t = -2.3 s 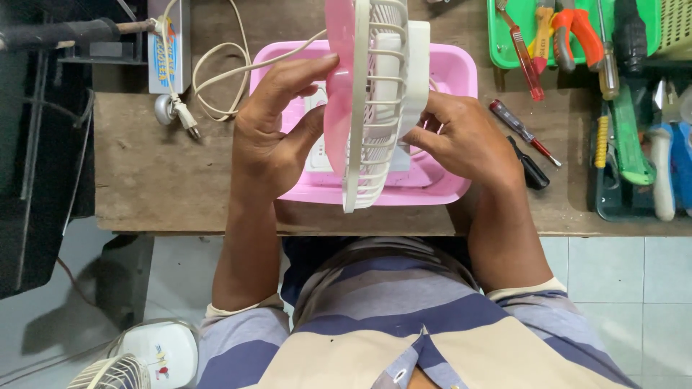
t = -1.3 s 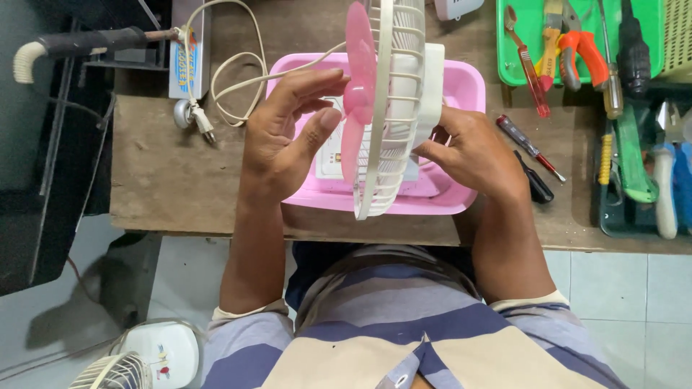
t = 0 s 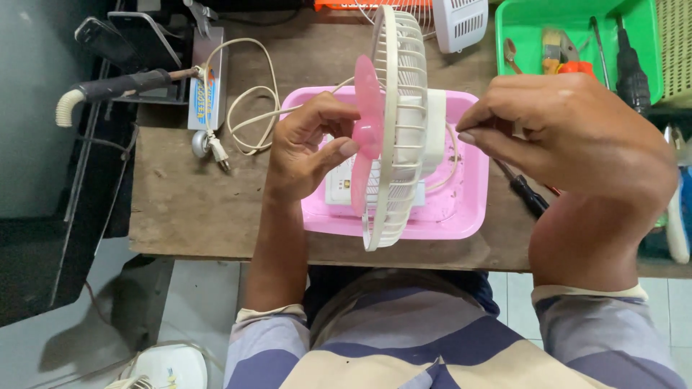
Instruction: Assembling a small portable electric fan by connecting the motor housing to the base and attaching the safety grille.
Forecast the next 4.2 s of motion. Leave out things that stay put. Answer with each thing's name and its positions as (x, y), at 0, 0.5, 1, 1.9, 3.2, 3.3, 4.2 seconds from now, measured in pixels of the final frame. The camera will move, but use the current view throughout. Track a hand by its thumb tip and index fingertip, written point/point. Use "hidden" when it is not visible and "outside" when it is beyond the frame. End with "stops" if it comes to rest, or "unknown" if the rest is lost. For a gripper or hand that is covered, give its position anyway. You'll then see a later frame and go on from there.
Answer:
right hand: (470, 141)/(465, 132) (453, 129)/(454, 126) (461, 132)/(466, 132) (457, 140)/(460, 143) (459, 138)/(442, 138) (459, 139)/(442, 137) (459, 140)/(450, 142)

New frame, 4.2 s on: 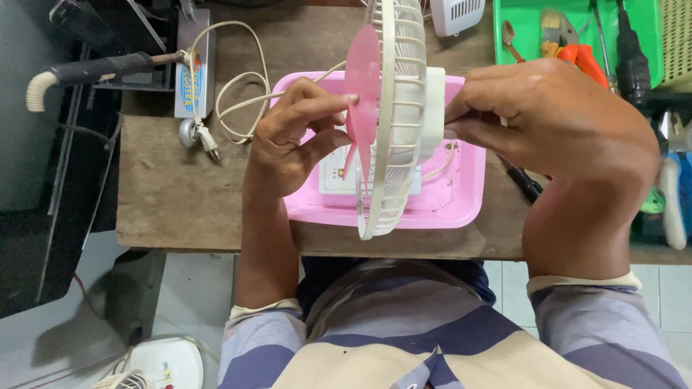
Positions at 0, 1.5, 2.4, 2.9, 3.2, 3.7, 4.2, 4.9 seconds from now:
left hand: (350, 137)/(349, 103) (343, 188)/(341, 164) (341, 132)/(336, 97) (348, 131)/(346, 102) (351, 135)/(347, 104) (347, 135)/(345, 106) (322, 115)/(330, 101) (269, 105)/(280, 96)
right hand: (456, 126)/(446, 128) (474, 119)/(462, 114) (451, 121)/(437, 123) (450, 123)/(436, 119) (458, 116)/(445, 123) (453, 122)/(439, 120) (465, 124)/(468, 114) (588, 9)/(562, 50)

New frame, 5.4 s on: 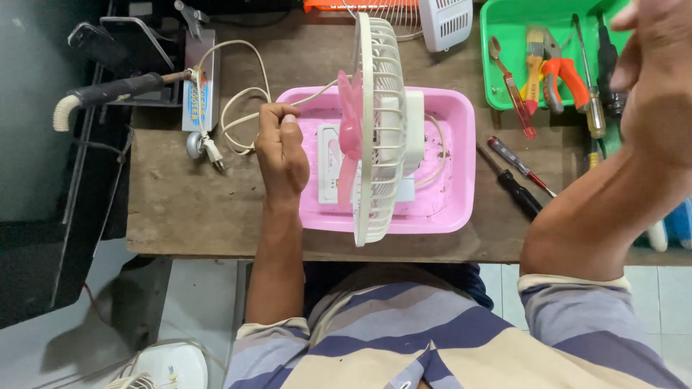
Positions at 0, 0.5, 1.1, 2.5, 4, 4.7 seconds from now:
small white electric fan with pink blades: (382, 130) (382, 130) (382, 130) (400, 121) (413, 108) (414, 110)
left hand: (287, 122)/(297, 119) (300, 111)/(302, 133) (291, 108)/(277, 95) (354, 116)/(380, 61) (333, 115)/(346, 78) (359, 56)/(367, 50)
right hand: (654, 1)/(610, 27) (555, 38)/(552, 25) (449, 127)/(450, 114) (430, 157)/(425, 113) (436, 160)/(409, 84) (454, 126)/(424, 93)

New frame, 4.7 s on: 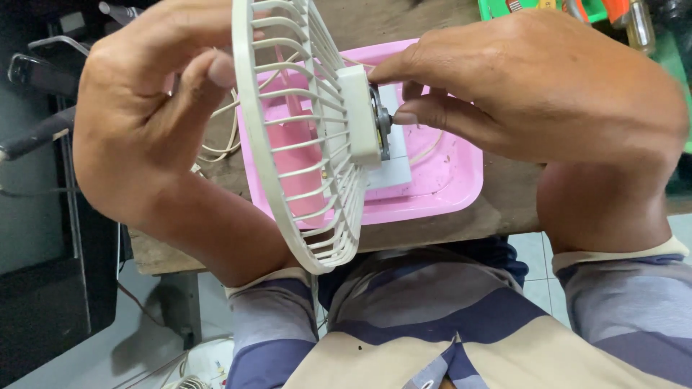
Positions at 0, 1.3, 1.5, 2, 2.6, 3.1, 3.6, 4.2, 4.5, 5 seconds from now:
left hand: (229, 64)/(268, 39) (304, 206)/(332, 181) (294, 231)/(317, 208) (245, 152)/(274, 108) (275, 193)/(287, 203) (270, 199)/(279, 160) (274, 159)/(286, 105) (287, 196)/(313, 189) (280, 212)/(296, 202) (281, 175)/(275, 118)
right hand: (412, 110)/(367, 72) (398, 88)/(374, 75) stops

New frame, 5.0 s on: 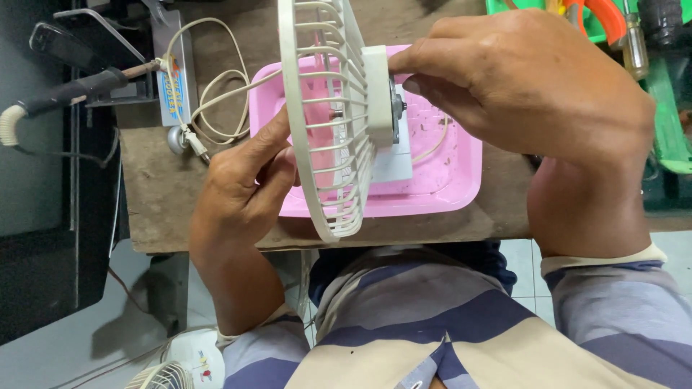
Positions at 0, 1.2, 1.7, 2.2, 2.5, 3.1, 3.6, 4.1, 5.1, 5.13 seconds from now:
left hand: (291, 158)/(293, 101) (278, 177)/(288, 129) (283, 149)/(311, 112) (281, 177)/(297, 137) (285, 149)/(297, 98) (297, 148)/(316, 99) (293, 181)/(314, 146) (286, 139)/(294, 103) (305, 135)/(304, 100) (304, 134)/(305, 101)

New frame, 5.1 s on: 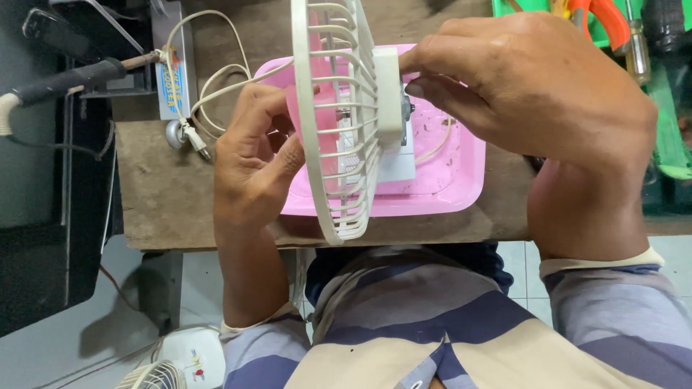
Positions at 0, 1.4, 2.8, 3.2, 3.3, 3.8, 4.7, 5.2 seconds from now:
small white electric fan with pink blades: (349, 106) (356, 107) (362, 111) (362, 110) (363, 109) (359, 111) (351, 111) (345, 112)
black-handled screwdriver: (534, 162) (534, 162) (566, 14) outside outside (524, 14) hidden hidden
left hand: (312, 132)/(313, 99) (316, 132)/(313, 92) (319, 142)/(311, 94) (319, 144)/(313, 94) (321, 144)/(314, 95) (316, 138)/(312, 97) stops
right hand: (415, 83)/(404, 74) (444, 70)/(425, 48) (574, 28)/(588, 7) (553, 2)/outside unknown

